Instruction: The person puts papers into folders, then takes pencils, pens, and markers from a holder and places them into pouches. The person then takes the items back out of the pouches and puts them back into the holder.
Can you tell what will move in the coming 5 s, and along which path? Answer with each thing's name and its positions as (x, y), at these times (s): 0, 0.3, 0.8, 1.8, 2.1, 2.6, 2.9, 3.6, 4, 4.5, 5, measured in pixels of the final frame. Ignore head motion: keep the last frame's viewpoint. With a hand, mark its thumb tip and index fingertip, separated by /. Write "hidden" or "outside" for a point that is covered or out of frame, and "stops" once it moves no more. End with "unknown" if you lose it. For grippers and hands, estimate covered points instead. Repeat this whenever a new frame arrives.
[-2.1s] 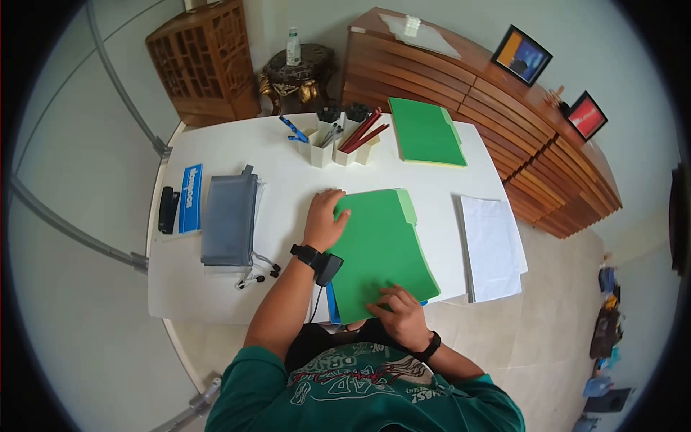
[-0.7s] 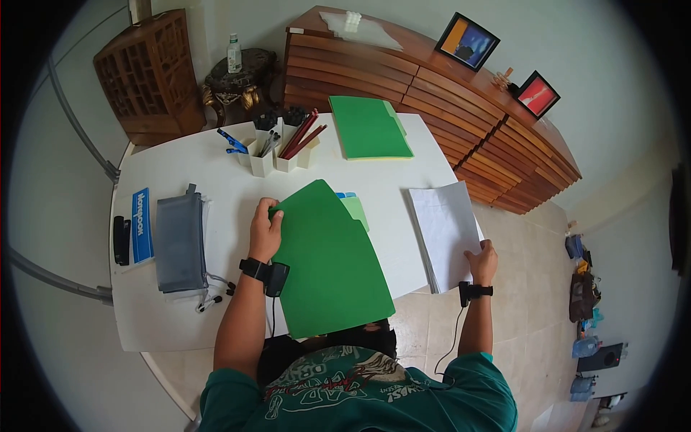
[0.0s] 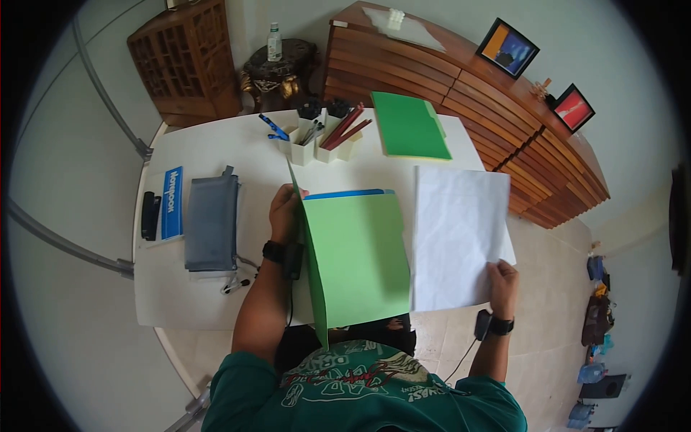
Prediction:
green file folder: (348, 257) (304, 261) (298, 252) (360, 253) (357, 252) (357, 252) (357, 252) (357, 252) hidden hidden hidden
green file folder: (410, 126) (410, 126) (410, 126) (410, 126) (410, 126) (410, 126) (408, 123) (420, 139) (365, 253) (361, 253) (352, 254)
white paper sheet: (459, 238) (368, 260) (352, 259) hidden hidden hidden hidden hidden hidden hidden hidden
left hand: (300, 193)/(303, 193) (294, 195)/(296, 193) (298, 195)/(297, 192) (324, 214)/(326, 198) (334, 218)/(336, 206) (334, 219)/(336, 210) (333, 217)/(335, 209) (329, 213)/(330, 202) (328, 210)/(325, 192) (329, 213)/(331, 195) (302, 192)/(302, 197)
right hand: (490, 265)/(486, 268) (415, 276)/(414, 263) (391, 282)/(402, 254) (384, 324)/(387, 312) (421, 257)/(424, 235) (407, 161)/(406, 142) (410, 155)/(407, 147) (463, 167)/(457, 158) (371, 322)/(362, 309) (356, 328)/(344, 313) (489, 260)/(512, 249)

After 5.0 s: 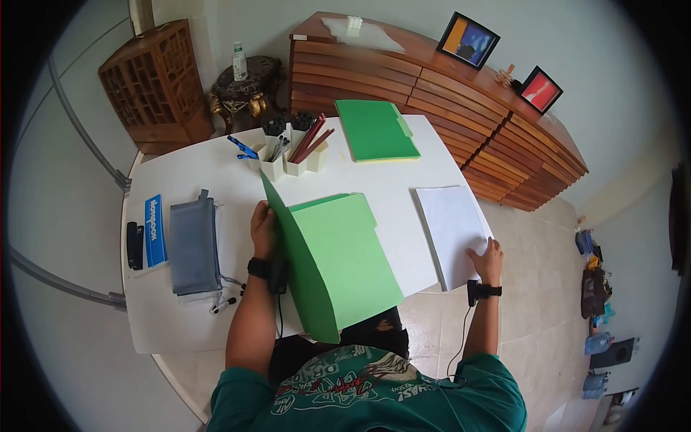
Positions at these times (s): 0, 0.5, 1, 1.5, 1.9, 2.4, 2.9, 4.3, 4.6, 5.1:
green file folder: (333, 261) (331, 261) (331, 262) (331, 262) (332, 261) (331, 262) (311, 262) (300, 274) (322, 260) (325, 262)
white paper sheet: (453, 233) (454, 233) (453, 234) (454, 233) (453, 233) (458, 229) (389, 242) (331, 259) (356, 228) hidden
left hand: (276, 207)/(276, 212) (270, 203)/(273, 206) (271, 204)/(272, 207) (274, 202)/(274, 206) (274, 202)/(274, 205) (274, 201)/(274, 205) (274, 207)/(275, 210) (277, 205)/(279, 205) (288, 211)/(286, 201) (298, 223)/(302, 213)
right hand: (470, 250)/(491, 236) (467, 253)/(490, 240) (468, 252)/(491, 237) (467, 253)/(488, 239) (468, 251)/(487, 242) (489, 236)/(494, 234) (419, 265)/(426, 248) (361, 325)/(346, 286) (359, 323)/(345, 288) (390, 231)/(379, 197)

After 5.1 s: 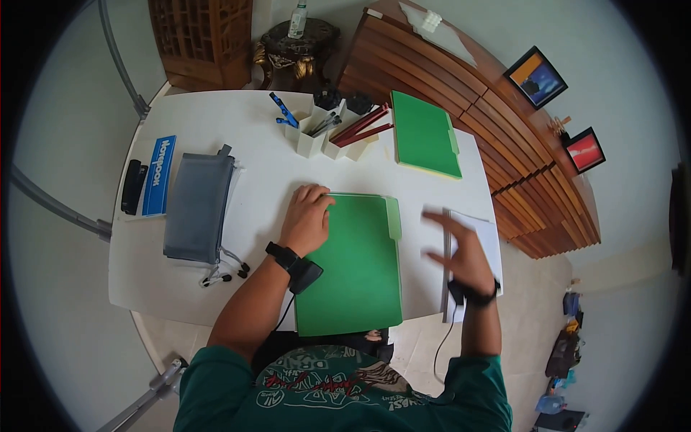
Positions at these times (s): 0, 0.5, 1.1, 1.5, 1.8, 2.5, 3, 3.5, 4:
green file folder: (425, 135) (422, 129) (428, 127) (401, 257) (356, 272) (353, 266) (341, 267) stops
white paper sheet: (483, 246) (483, 246) (483, 246) (483, 246) (483, 246) (483, 246) (475, 272) stops
left hand: (323, 213)/(331, 204) (323, 212)/(328, 203) (324, 214)/(327, 205) (311, 190)/(316, 183) (328, 212)/(328, 194) (311, 196)/(316, 192) (298, 189)/(297, 189) (301, 189)/(299, 189) (295, 189)/(296, 188)
right hand: (425, 257)/(426, 218) (421, 171)/(423, 157) (457, 152)/(451, 146) (396, 330)/(390, 325) (345, 345)/(336, 331) (480, 289)/(495, 280) (479, 295)/(497, 288) (480, 294)/(499, 287) (490, 295)/(494, 292)

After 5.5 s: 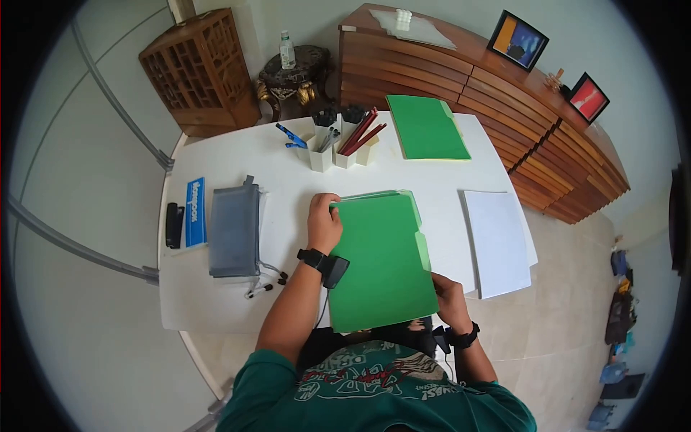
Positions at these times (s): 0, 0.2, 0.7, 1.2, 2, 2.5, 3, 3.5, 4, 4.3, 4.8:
green file folder: (428, 127) (428, 127) (428, 127) (428, 127) (452, 122) (382, 254) (382, 257) (373, 255) (367, 259) (360, 261) (348, 266)
white paper sheet: (498, 242) (498, 242) (498, 242) (498, 242) (498, 242) (498, 242) (498, 242) (498, 242) (496, 241) (498, 238) (415, 245)
left hand: (333, 209)/(335, 200) (334, 211)/(337, 200) (342, 213)/(348, 199) (344, 215)/(351, 202) (342, 211)/(346, 199) (342, 207)/(339, 192) (341, 211)/(341, 199) (320, 201)/(324, 198) (305, 201)/(314, 198) unknown
right hand: (423, 287)/(421, 275) (424, 315)/(428, 282) (420, 314)/(409, 280) (419, 168)/(419, 140) (484, 179)/(474, 160) (380, 321)/(370, 303) (379, 333)/(370, 312) (515, 260)/(531, 248) (516, 260)/(528, 251) (519, 257)/(528, 254) (448, 269)/(450, 262)

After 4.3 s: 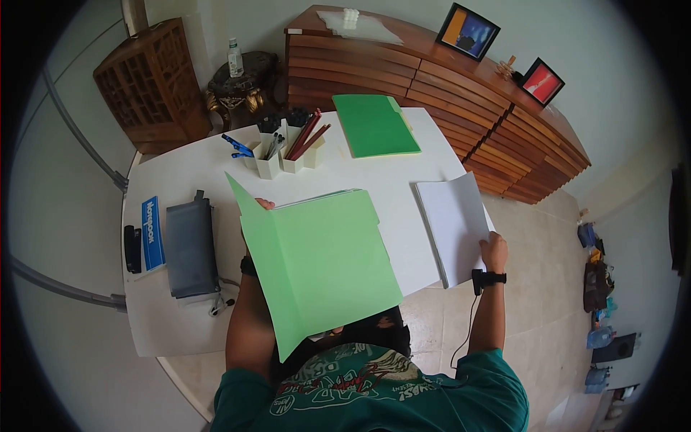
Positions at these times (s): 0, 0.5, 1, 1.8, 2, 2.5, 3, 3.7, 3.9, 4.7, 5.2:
green file folder: (318, 266) (306, 271) (293, 273) (338, 261) (338, 261) (338, 261) (338, 261) hidden hidden hidden hidden
green file folder: (375, 125) (375, 125) (375, 125) (375, 125) (375, 125) (369, 118) (387, 106) (341, 260) (341, 260) (330, 263) (332, 259)
white paper sheet: (456, 227) (372, 243) (336, 260) hidden hidden hidden hidden hidden hidden hidden hidden
right hand: (481, 242)/(489, 239) (408, 263)/(408, 256) (369, 277)/(375, 255) (399, 228)/(397, 201) (376, 176)/(372, 146) (375, 154)/(373, 144) (424, 130)/(416, 116) (343, 332)/(327, 315) (341, 335)/(328, 318) (475, 245)/(490, 237) (475, 245)/(490, 236)

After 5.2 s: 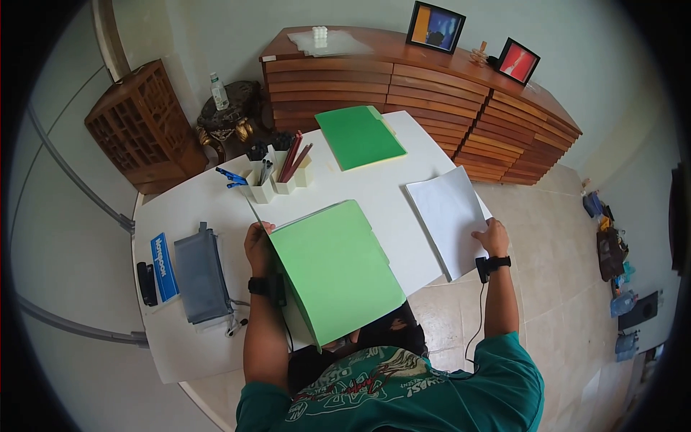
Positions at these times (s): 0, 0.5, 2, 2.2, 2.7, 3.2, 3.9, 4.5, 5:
green file folder: (335, 270) (334, 270) (317, 276) (340, 272) (338, 273) (338, 273) (338, 273) (338, 273) hidden
green file folder: (360, 137) (360, 137) (360, 137) (360, 137) (360, 137) (360, 137) (355, 129) (366, 235) (341, 264)
white paper sheet: (448, 221) (449, 222) (349, 255) hidden hidden hidden hidden hidden hidden
left hand: (269, 227)/(268, 228) (269, 228)/(268, 227) (266, 227)/(269, 225) (285, 235)/(286, 225) (296, 236)/(291, 225) (296, 237)/(289, 223) (296, 237)/(289, 225) (283, 229)/(280, 222) (300, 239)/(292, 223)
right hand: (474, 235)/(487, 224) (475, 235)/(489, 218) (364, 283)/(369, 263) (367, 285)/(365, 267) (376, 321)/(360, 296) (349, 184)/(342, 155) (358, 165)/(350, 158) (372, 298)/(355, 293) (339, 337)/(321, 326)

